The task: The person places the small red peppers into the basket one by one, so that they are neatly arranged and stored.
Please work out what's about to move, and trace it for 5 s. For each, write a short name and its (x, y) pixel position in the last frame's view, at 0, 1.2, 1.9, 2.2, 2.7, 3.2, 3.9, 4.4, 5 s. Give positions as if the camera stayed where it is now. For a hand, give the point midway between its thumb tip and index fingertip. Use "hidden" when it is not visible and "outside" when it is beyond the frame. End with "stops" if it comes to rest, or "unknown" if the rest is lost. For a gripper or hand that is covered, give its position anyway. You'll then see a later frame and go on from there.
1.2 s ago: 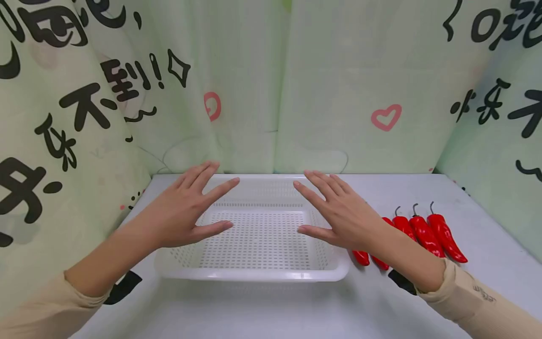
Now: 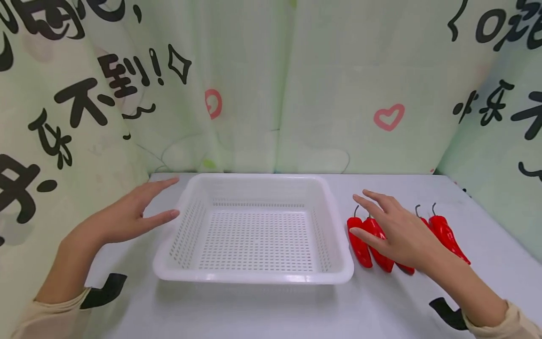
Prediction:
slender red pepper: (358, 242) (355, 239) (355, 239) (355, 240) (363, 229) (363, 216) (353, 195) (337, 186) (320, 175)
left hand: (188, 197) (195, 206) (203, 211) (204, 211) (204, 211) (204, 211) (200, 204) stops
right hand: (360, 215) (353, 238) (350, 246) (352, 245) (355, 234) (355, 220) (347, 199) (332, 190) (313, 181)

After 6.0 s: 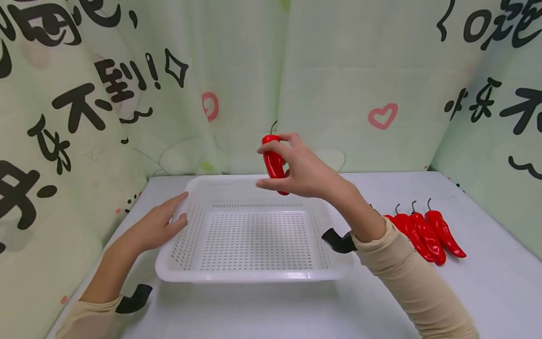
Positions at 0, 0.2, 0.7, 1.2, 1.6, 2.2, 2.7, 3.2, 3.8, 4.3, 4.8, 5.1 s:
slender red pepper: (274, 163) (265, 165) (254, 166) (241, 181) (233, 197) (228, 209) (224, 231) (210, 237) stops
right hand: (268, 170) (259, 171) (249, 171) (236, 185) (229, 199) (225, 210) (228, 218) (231, 215) (233, 200) (241, 181) (247, 178) (253, 174)

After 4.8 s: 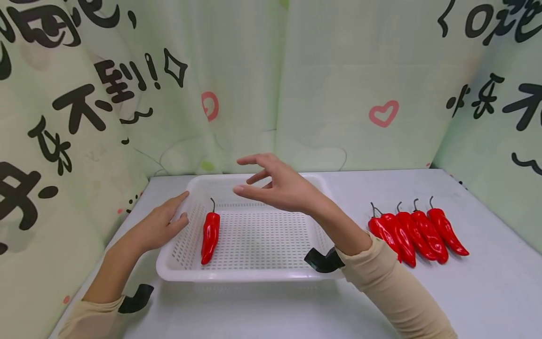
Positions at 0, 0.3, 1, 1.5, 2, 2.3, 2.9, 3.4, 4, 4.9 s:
right hand: (246, 177) (252, 173) (271, 186) (294, 196) (317, 196) (329, 197) (352, 202) (365, 207) (374, 217) (374, 234)

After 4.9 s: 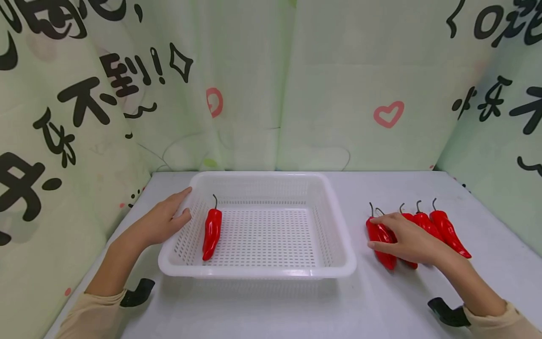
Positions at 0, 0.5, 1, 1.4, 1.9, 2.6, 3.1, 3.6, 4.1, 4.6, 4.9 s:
plump red pepper: (381, 242) (377, 241) (378, 241) (379, 241) (377, 236) (384, 223) (377, 213) (368, 204) (357, 196) (349, 190) (346, 186)
right hand: (376, 235) (370, 240) (369, 239) (370, 238) (370, 233) (375, 218) (369, 209) (361, 199) (349, 192) (341, 186) (337, 182)

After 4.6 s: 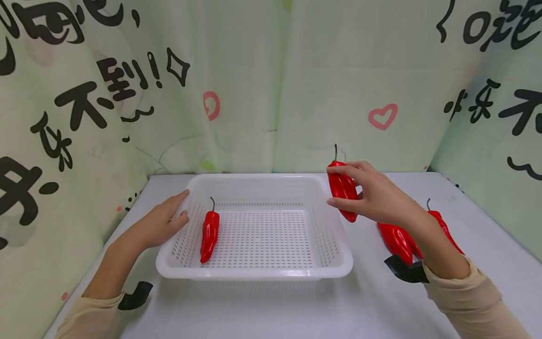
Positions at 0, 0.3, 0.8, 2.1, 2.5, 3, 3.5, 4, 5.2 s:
plump red pepper: (342, 190) (339, 187) (331, 178) (295, 173) (282, 173) (272, 177) (259, 183) (250, 185) (239, 210)
right hand: (337, 187) (333, 183) (325, 176) (290, 170) (278, 171) (268, 174) (255, 180) (247, 184) (236, 208)

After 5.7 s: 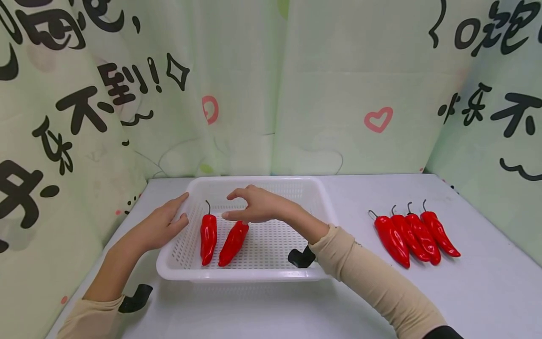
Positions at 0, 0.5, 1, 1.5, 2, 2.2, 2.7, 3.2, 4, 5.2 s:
right hand: (235, 209) (236, 204) (238, 187) (250, 172) (262, 179) (265, 185) (284, 191) (302, 192) (334, 199) (365, 205)

